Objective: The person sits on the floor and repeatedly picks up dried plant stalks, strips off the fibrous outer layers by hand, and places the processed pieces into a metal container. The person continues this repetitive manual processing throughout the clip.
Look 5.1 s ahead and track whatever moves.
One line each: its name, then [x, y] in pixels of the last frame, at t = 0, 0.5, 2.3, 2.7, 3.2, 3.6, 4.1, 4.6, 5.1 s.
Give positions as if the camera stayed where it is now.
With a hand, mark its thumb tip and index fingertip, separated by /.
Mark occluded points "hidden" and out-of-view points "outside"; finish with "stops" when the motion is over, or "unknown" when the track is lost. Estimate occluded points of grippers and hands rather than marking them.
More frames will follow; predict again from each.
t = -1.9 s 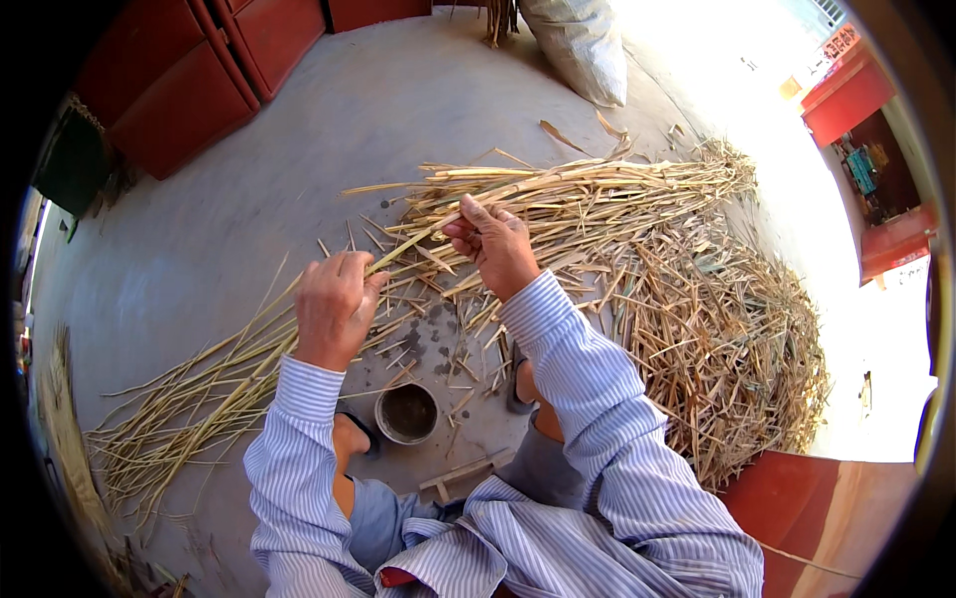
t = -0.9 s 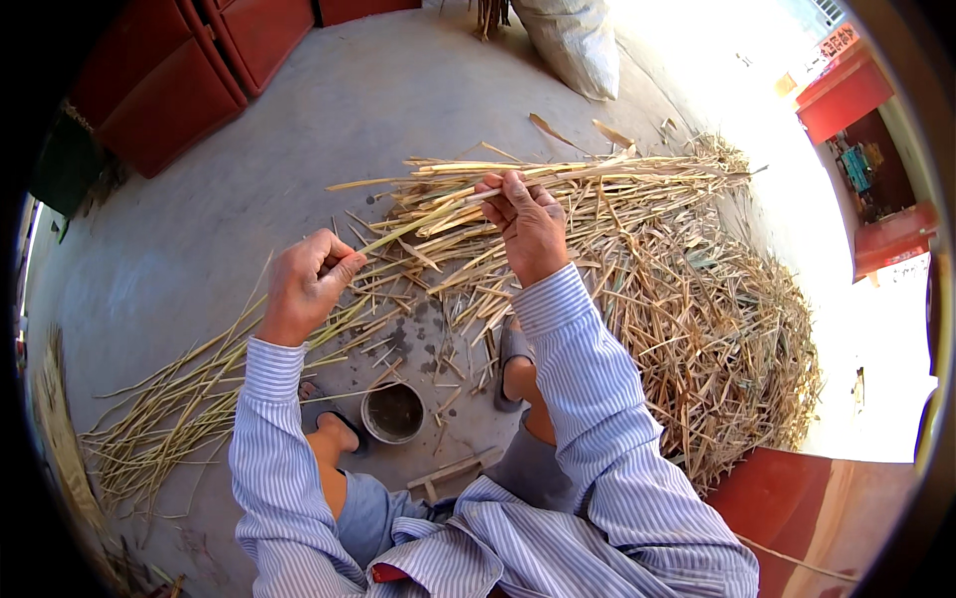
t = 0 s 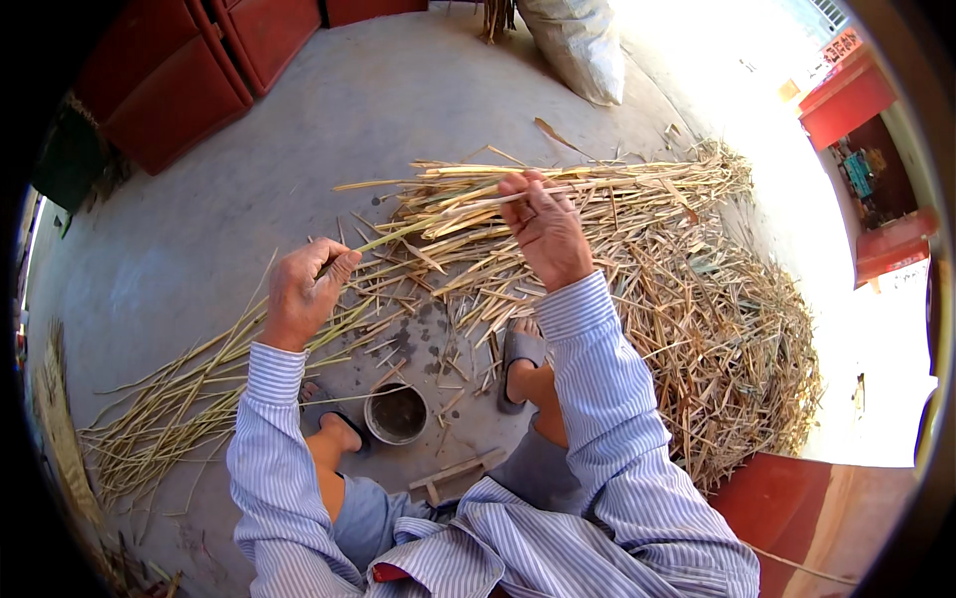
long dried plant stalk: [400, 233] [404, 249] [515, 241] [218, 404] hidden hidden hidden hidden hidden
long dried plant stalk: hidden hidden hidden hidden hidden hidden hidden [541, 232] [498, 247]
left hand: [360, 256]/[344, 260] [367, 274]/[346, 275] [409, 316]/[405, 307] [291, 371]/[282, 363] [382, 376]/[375, 358] [396, 380]/[390, 359] [398, 388]/[394, 358] [396, 390]/[396, 363] [419, 311]/[407, 281]
right hand: [546, 181]/[533, 178] [522, 182]/[507, 196] [633, 218]/[621, 222] [592, 218]/[591, 223] [544, 300]/[545, 288] [535, 293]/[540, 268] [630, 360]/[631, 353] [523, 230]/[522, 237] [455, 256]/[451, 257]

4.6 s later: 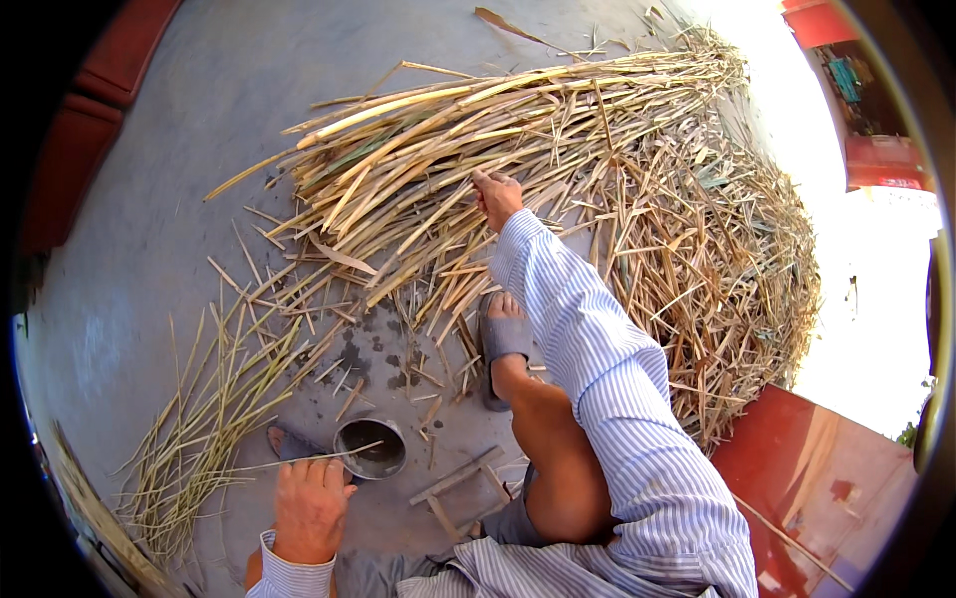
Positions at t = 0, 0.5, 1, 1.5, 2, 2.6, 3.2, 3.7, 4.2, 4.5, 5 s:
long dried plant stalk: [500, 169] [427, 281] [344, 389] [258, 381] [247, 403] [260, 376] [289, 370] [237, 386] [246, 365] [247, 382] [262, 372]
left hand: [352, 495]/[337, 469] [330, 447]/[291, 424] [216, 516]/[201, 532] [219, 469]/[189, 459] [220, 460]/[182, 441] [222, 452]/[206, 442] [239, 451]/[212, 457] [190, 463]/[185, 463] [176, 493]/[163, 495] [210, 492]/[184, 491] [240, 430]/[215, 431]
right hand: [474, 172]/[474, 181] [357, 318]/[354, 314] [295, 333]/[291, 341] [366, 255]/[347, 261] [297, 328]/[288, 325] [333, 279]/[315, 266] [336, 270]/[324, 286] [305, 284]/[296, 292] [486, 168]/[456, 176] [371, 234]/[350, 238] [322, 289]/[310, 308]

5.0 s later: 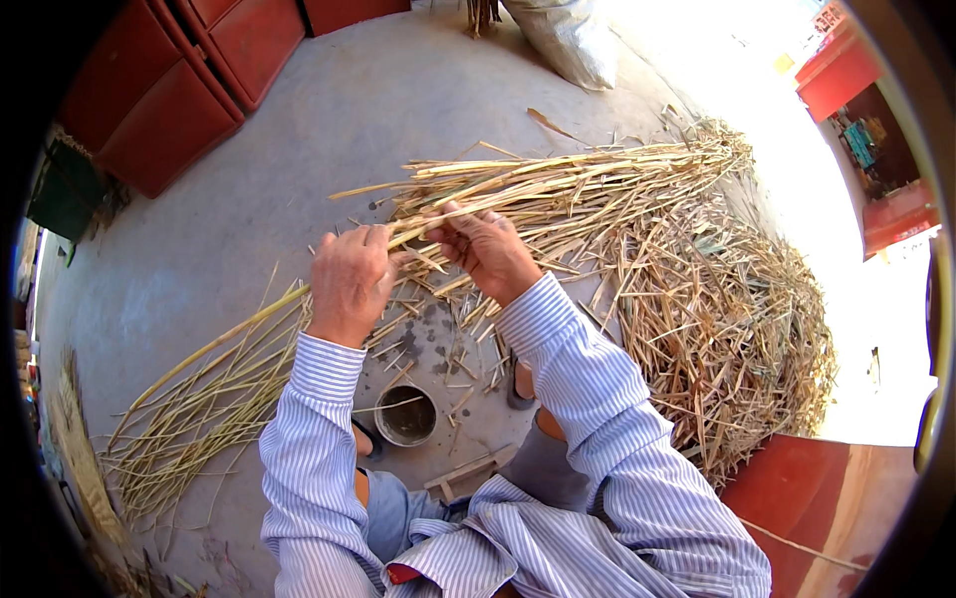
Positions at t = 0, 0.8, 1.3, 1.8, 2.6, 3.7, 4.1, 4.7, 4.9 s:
long dried plant stalk: [418, 226] [408, 215] [432, 221] [418, 215] [429, 221] [409, 244] [411, 230] [406, 233] [396, 237]
left hand: [391, 249]/[379, 244] [300, 264]/[292, 267] [398, 243]/[384, 245] [328, 260]/[313, 254] [409, 240]/[394, 242] [362, 264]/[347, 267] [384, 250]/[368, 254] [371, 251]/[355, 253] [359, 262]/[343, 266]
right hand: [458, 200]/[446, 212] [578, 159]/[567, 158] [496, 189]/[481, 188] [559, 157]/[547, 162] [466, 192]/[457, 200] [529, 179]/[514, 173] [473, 185]/[463, 190] [519, 174]/[507, 182] [581, 160]/[569, 163]

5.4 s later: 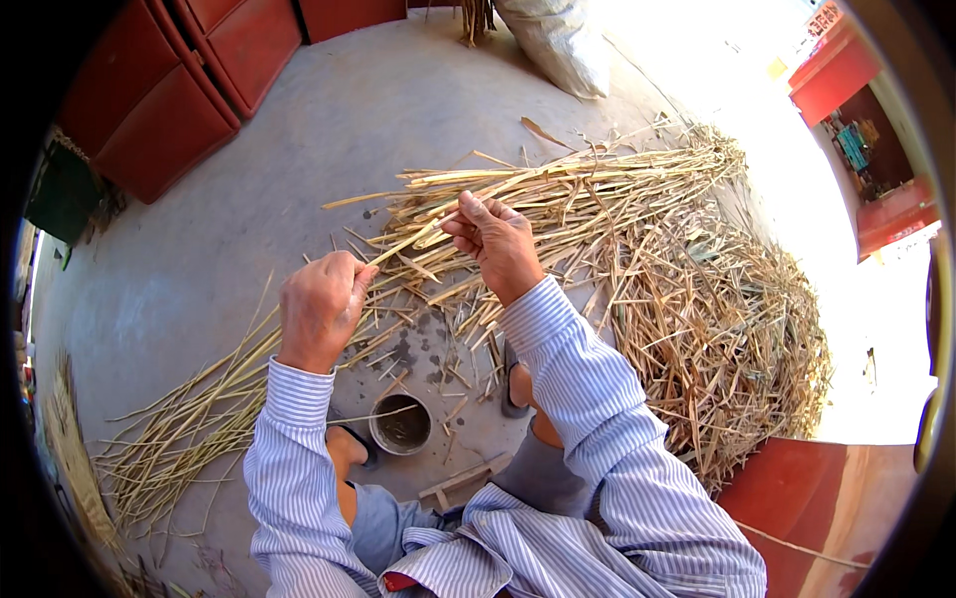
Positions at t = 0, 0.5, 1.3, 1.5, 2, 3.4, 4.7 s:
long dried plant stalk: [400, 247] [379, 248] [383, 239] [379, 245] [389, 246] [387, 242] [376, 255]
left hand: [375, 272]/[353, 278] [339, 273]/[318, 282] [342, 267]/[321, 284] [339, 274]/[316, 293] [368, 268]/[353, 261] [345, 268]/[331, 272] [331, 295]/[313, 300]
right hand: [470, 194]/[462, 207] [455, 202]/[443, 191] [463, 191]/[454, 196] [465, 190]/[457, 189] [456, 199]/[447, 203] [521, 173]/[512, 186] [552, 170]/[542, 182]

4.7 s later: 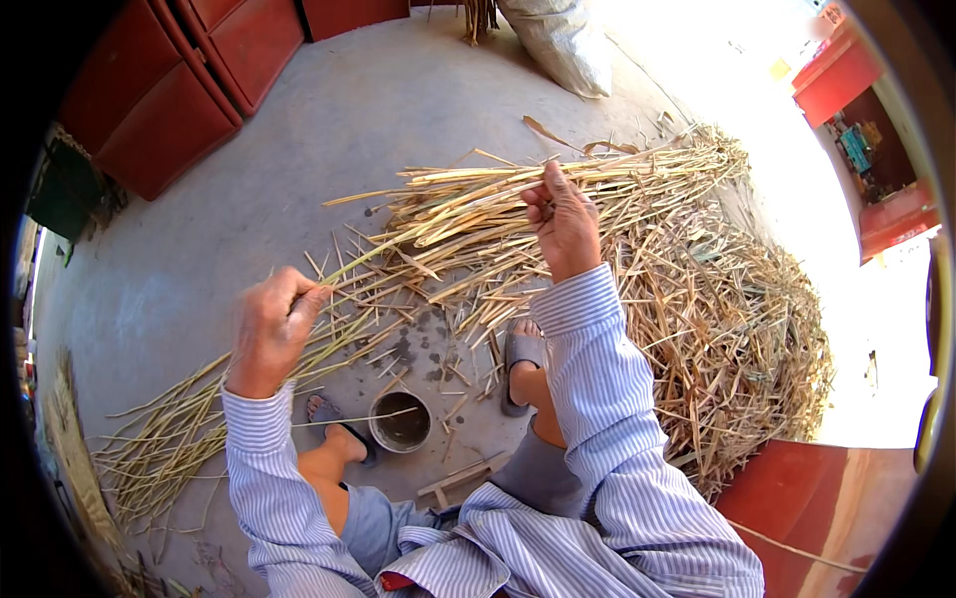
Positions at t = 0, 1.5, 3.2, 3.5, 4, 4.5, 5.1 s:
long dried plant stalk: [376, 251] [396, 262] [405, 251] [393, 254] [389, 269] [373, 277] [382, 280]
left hand: [331, 290]/[313, 295] [369, 287]/[357, 285] [362, 288]/[347, 287] [340, 297]/[326, 296] [342, 308]/[330, 303] [320, 317]/[307, 315] [329, 327]/[317, 324]
right hand: [555, 167]/[545, 179] [471, 196]/[469, 211] [499, 189]/[491, 193] [571, 165]/[558, 180] [518, 189]/[510, 190] [581, 166]/[572, 177] [514, 203]/[520, 194]

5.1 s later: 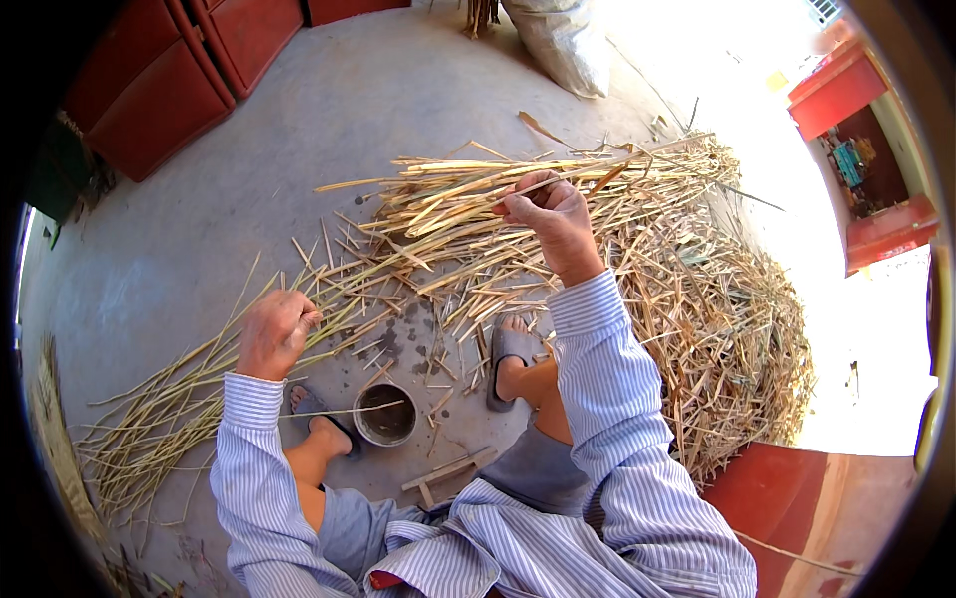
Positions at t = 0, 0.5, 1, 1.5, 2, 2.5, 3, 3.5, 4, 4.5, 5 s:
long dried plant stalk: [373, 269] [380, 277] [278, 366] [218, 410] hidden hidden hidden hidden hidden hidden hidden
long dried plant stalk: hidden hidden hidden [543, 244] [588, 228] [597, 232] [426, 265] [376, 271] [399, 239] [410, 227] [405, 248]
left hand: [315, 316]/[303, 314] [350, 307]/[333, 304] [257, 377]/[246, 373] [215, 422]/[209, 422] [441, 272]/[448, 236] [333, 267]/[327, 272] [333, 318]/[315, 308] [271, 323]/[262, 327] [357, 259]/[334, 235] [241, 263]/[221, 284] [256, 315]/[238, 315]
right hand: [512, 195]/[518, 187] [580, 221]/[587, 222] [637, 352]/[636, 357] [511, 251]/[510, 255] [543, 223]/[536, 228] [549, 214]/[537, 217] [457, 229]/[447, 241] [457, 217]/[455, 213] [434, 217]/[422, 220] [514, 191]/[501, 188] [541, 195]/[521, 193]

